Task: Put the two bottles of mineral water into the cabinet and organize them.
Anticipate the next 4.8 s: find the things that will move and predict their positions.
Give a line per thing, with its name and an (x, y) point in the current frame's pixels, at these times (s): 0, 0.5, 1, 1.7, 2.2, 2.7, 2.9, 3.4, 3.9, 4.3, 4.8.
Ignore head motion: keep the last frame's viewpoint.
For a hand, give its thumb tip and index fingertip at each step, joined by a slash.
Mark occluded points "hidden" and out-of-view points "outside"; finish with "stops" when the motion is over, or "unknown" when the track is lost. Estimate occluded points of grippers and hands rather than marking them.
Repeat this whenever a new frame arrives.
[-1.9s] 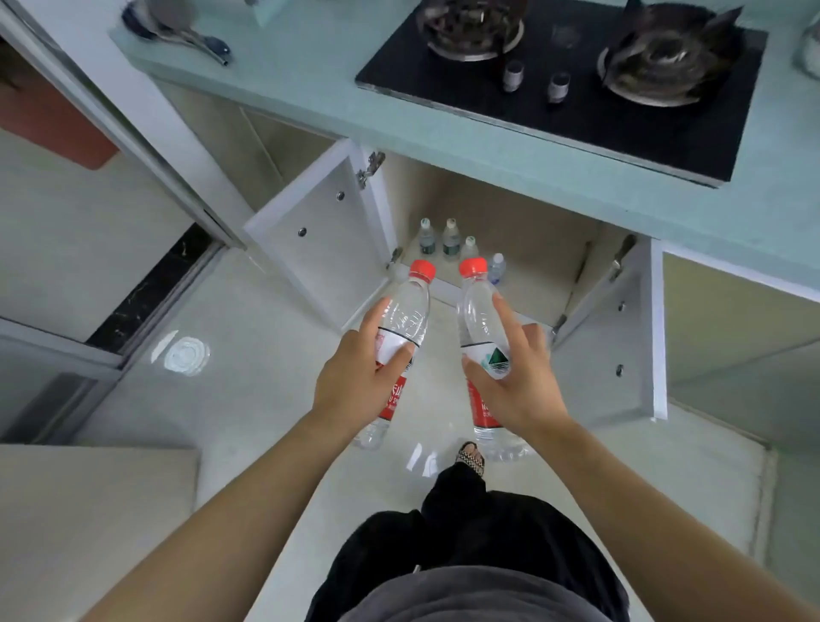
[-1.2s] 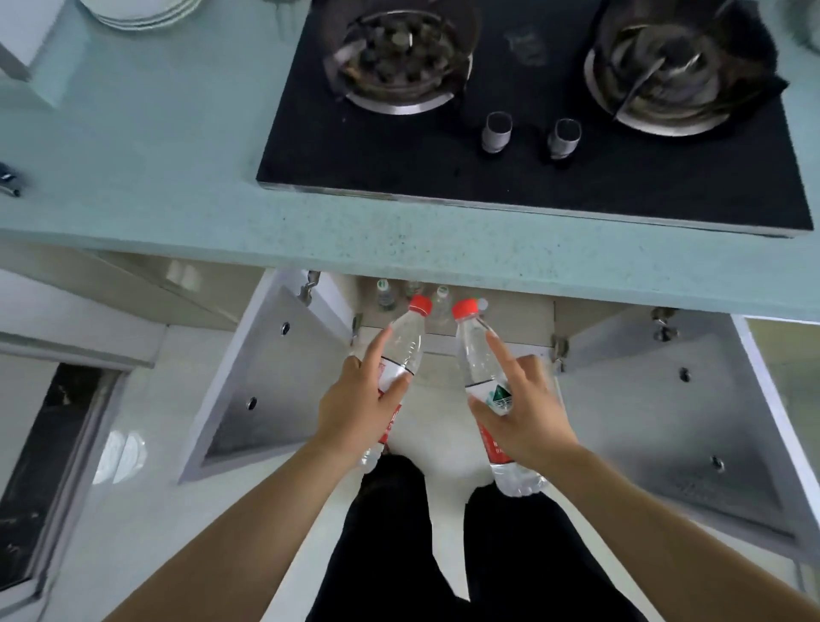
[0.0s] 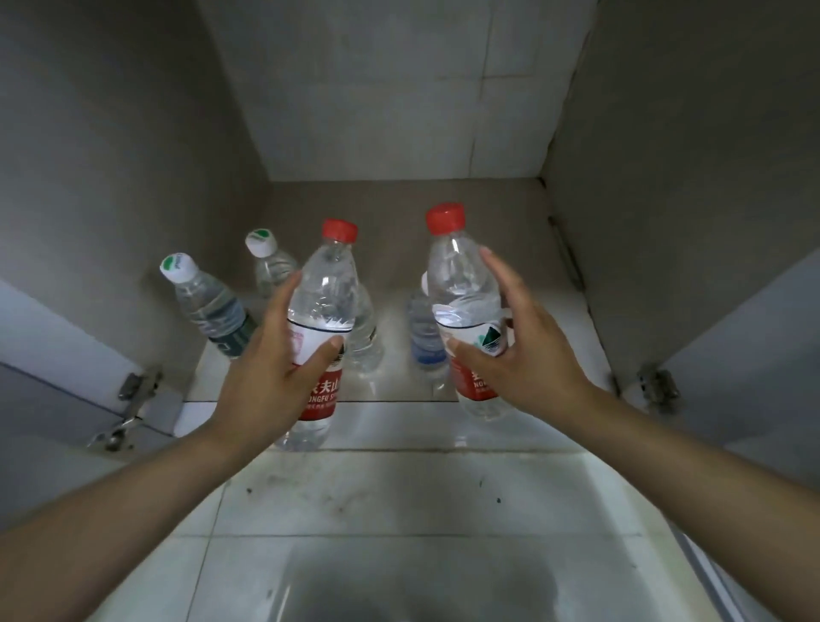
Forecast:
red-capped water bottle with red label: (320, 333) (340, 350) (342, 351) (272, 330) (266, 347) (276, 349) stops
red-capped water bottle with red label: (466, 314) (489, 316) (480, 316) stops
clear water bottle with white and green cap: (360, 331) (360, 331) (360, 331) (356, 321) (350, 321) (348, 298) (348, 292) (339, 290) (332, 289) stops
green-label water bottle with white cap: (214, 312) (214, 312) (214, 312) (214, 312) (214, 312) (214, 312) (214, 312) (219, 306) (211, 275) (202, 269) (202, 269)
green-label water bottle with white cap: (275, 276) (275, 276) (275, 276) (275, 276) (275, 276) (275, 276) (275, 276) (275, 276) (267, 281) (263, 266) (247, 264)
left hand: (338, 340)/(302, 271) (358, 365)/(322, 300) (358, 371)/(325, 302) (290, 348)/(252, 294) (293, 362)/(258, 319) (229, 315)/(200, 253) (195, 267)/(181, 223) (190, 260)/(198, 236) (193, 251)/(194, 207) (186, 303)/(171, 261) (210, 301)/(208, 266)
right hand: (447, 343)/(480, 247) (469, 342)/(496, 276) (487, 326)/(523, 247) (323, 292)/(315, 257) (322, 291)/(318, 256) (331, 256)/(329, 244) (332, 249)/(330, 240) (290, 254)/(292, 214) (250, 257)/(251, 236) (255, 234)/(249, 209) (263, 245)/(266, 198)

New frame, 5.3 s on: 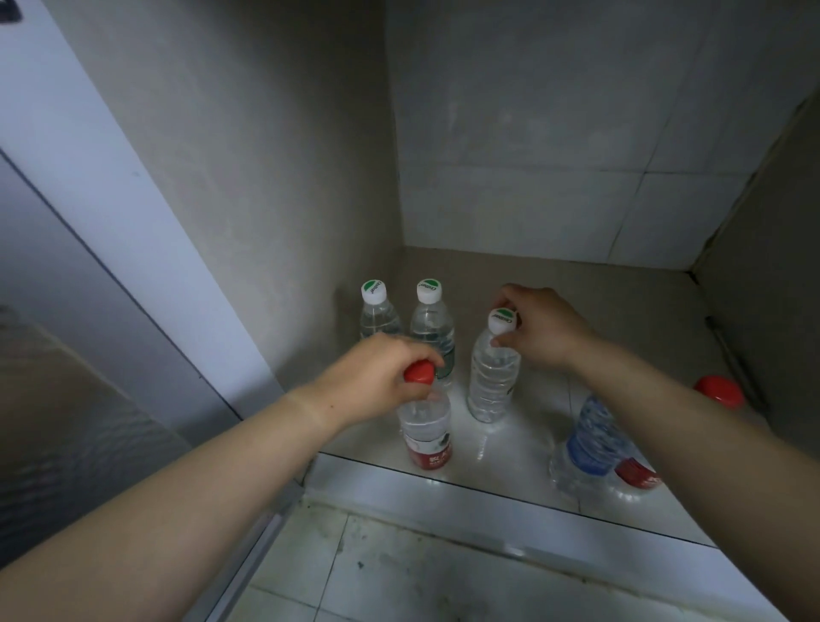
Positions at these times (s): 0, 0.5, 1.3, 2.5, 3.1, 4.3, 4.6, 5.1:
red-capped water bottle with red label: (427, 421) (360, 386) (364, 386) (368, 385) stops
red-capped water bottle with red label: (669, 442) (669, 442) (669, 442) (669, 442) (669, 442) (594, 430) (511, 411) (444, 396)
clear water bottle with white and green cap: (495, 369) (478, 382) (475, 356) (488, 355) stops
blue-label water bottle with white cap: (600, 439) (600, 439) (600, 439) (600, 439) (600, 439) (493, 421) (419, 405) (389, 423)
left hand: (438, 390)/(443, 357) (362, 351)/(371, 328) (373, 341)/(376, 318) (369, 352)/(377, 325) (387, 350)/(387, 310) (505, 392)/(518, 359) (424, 370)/(436, 337) (389, 386)/(401, 352)
right hand: (491, 343)/(494, 313) (476, 357)/(479, 328) (475, 320)/(468, 293) (488, 321)/(484, 292) (528, 317)/(529, 274) (600, 392)/(593, 349) (520, 374)/(512, 333) (441, 362)/(430, 323)

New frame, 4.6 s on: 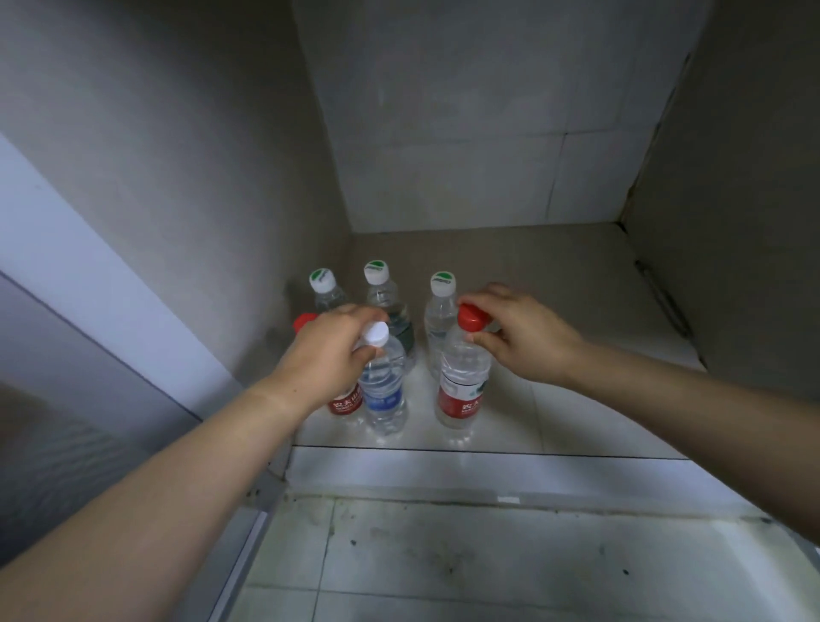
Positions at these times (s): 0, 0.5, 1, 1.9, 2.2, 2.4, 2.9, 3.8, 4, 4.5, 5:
red-capped water bottle with red label: (464, 369) (401, 368) (416, 364) (416, 364) (416, 364) (416, 364) (400, 366) (380, 363) stops
blue-label water bottle with white cap: (382, 381) (353, 402) (403, 411) (471, 371) (467, 370) (467, 370) (453, 370) (442, 370) stops
left hand: (378, 346)/(385, 313) (347, 366)/(354, 333) (396, 376)/(403, 344) (462, 339)/(468, 307) (462, 335)/(458, 292) (410, 329)/(405, 288) (396, 330)/(391, 304) (377, 326)/(376, 296) (382, 330)/(384, 298) (327, 330)/(319, 295) (323, 330)/(333, 308)
right hand: (467, 334)/(455, 298) (394, 336)/(379, 301) (485, 401)/(479, 358) (554, 450)/(544, 405) (533, 411)/(529, 364) (491, 348)/(486, 301) (442, 334)/(431, 308) (427, 340)/(420, 310) (429, 336)/(426, 309) (377, 328)/(368, 291) (363, 331)/(359, 306)

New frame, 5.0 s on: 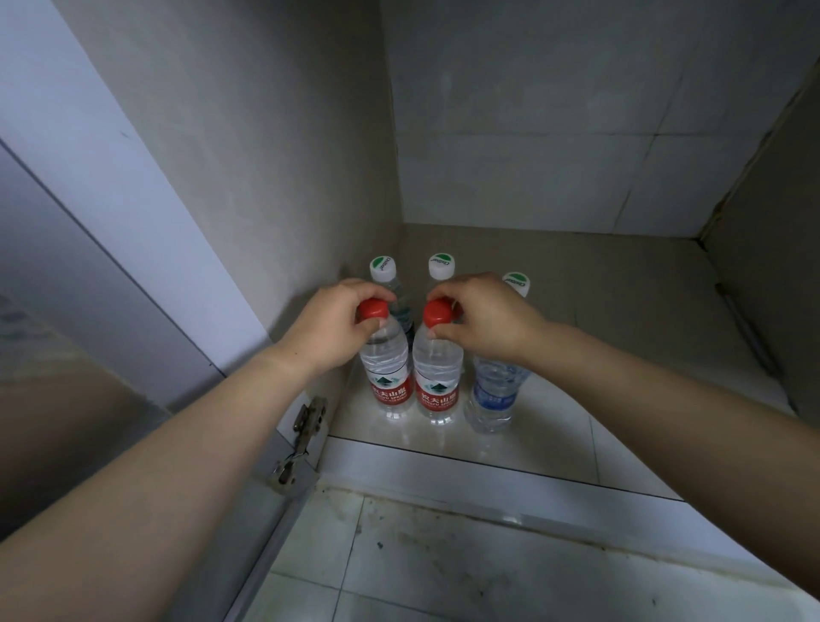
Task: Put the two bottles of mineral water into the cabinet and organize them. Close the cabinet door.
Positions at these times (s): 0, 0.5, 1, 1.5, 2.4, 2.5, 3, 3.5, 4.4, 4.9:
clear water bottle with white and green cap: (506, 327) (506, 327) (505, 316) (504, 311) (501, 308) (501, 308) (501, 308) (501, 308) hidden hidden
cabinet door, left-hinged: (83, 410) (83, 410) (83, 410) (83, 410) (83, 410) (83, 410) (83, 410) (83, 410) (83, 410) outside
left hand: (382, 323)/(394, 300) (380, 326)/(388, 297) (451, 316)/(445, 288) (449, 319)/(449, 290) (468, 337)/(458, 282) (471, 343)/(450, 282) unknown
right hand: (427, 330)/(423, 301) (424, 331)/(428, 300) (510, 303)/(502, 271) (505, 294)/(501, 272) (551, 315)/(553, 290) (577, 341)/(577, 295) unknown

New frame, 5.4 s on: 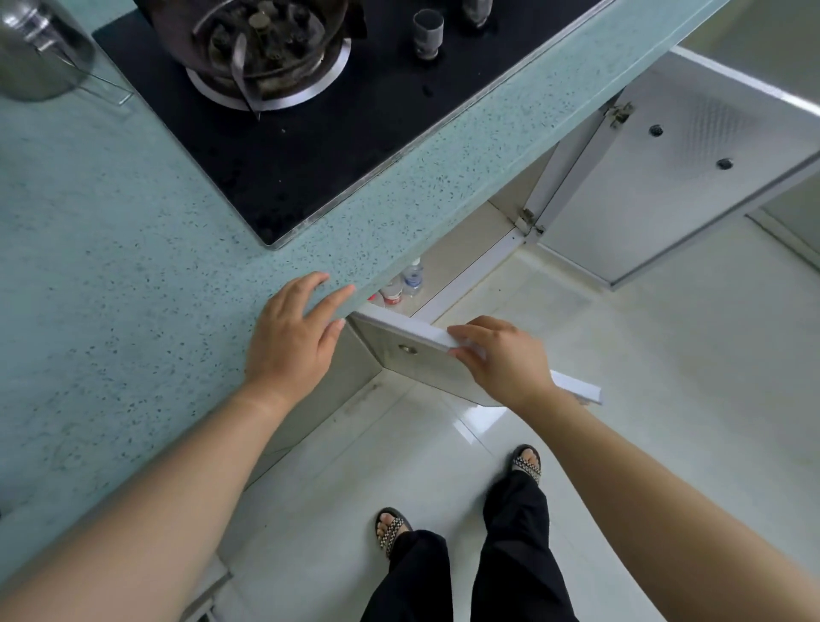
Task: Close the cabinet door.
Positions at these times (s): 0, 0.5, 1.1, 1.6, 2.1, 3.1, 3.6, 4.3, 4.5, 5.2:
cabinet door, left-hinged: (455, 365) (439, 317) (424, 288) (415, 298) stops
cabinet door, right-hinged: (679, 167) (679, 167) (679, 167) (679, 167) (679, 167) (679, 167) (685, 173) (655, 185) (645, 204) (570, 205)
left hand: (335, 317)/(342, 286) (437, 210)/(433, 190) (440, 206)/(435, 188) (485, 193)/(459, 182) outside/(766, 95) outside (755, 55)/(716, 60) (738, 84)/(712, 87) (719, 100)/(702, 103) (646, 126)/(632, 127)
right hand: (453, 348)/(449, 333) (536, 265)/(537, 249) (502, 201)/(533, 160) (603, 191)/(617, 161) outside outside outside (742, 6)/outside (731, 15)/(698, 8) (655, 69)/(632, 49)

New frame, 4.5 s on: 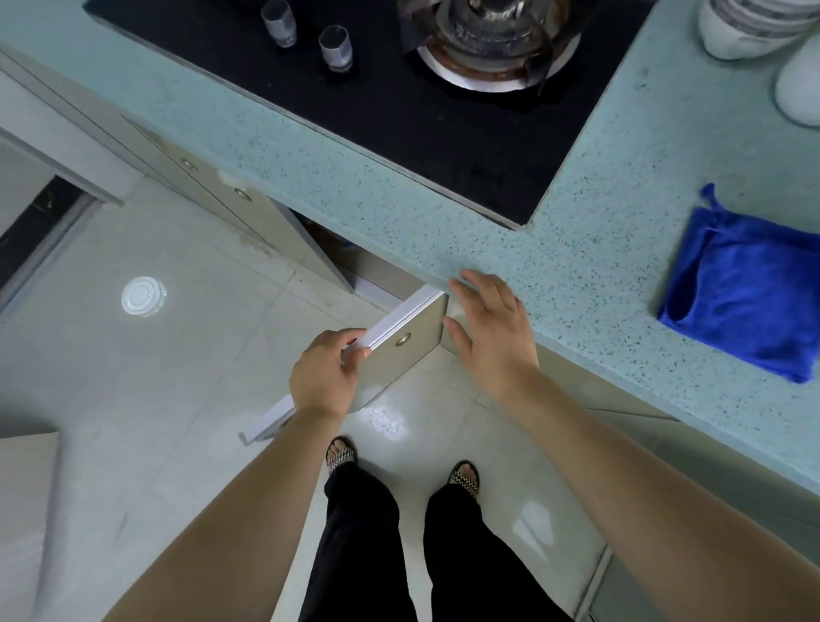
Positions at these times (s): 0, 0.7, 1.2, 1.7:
cabinet door, right-hinged: (359, 369) (338, 295) (358, 278) (368, 274)
left hand: (363, 345)/(363, 332) (309, 274)/(309, 264) (289, 237)/(280, 223) (295, 224)/(286, 208)
right hand: (450, 318)/(456, 283) (352, 253)/(371, 224) (352, 252)/(371, 220) (341, 261)/(373, 231)

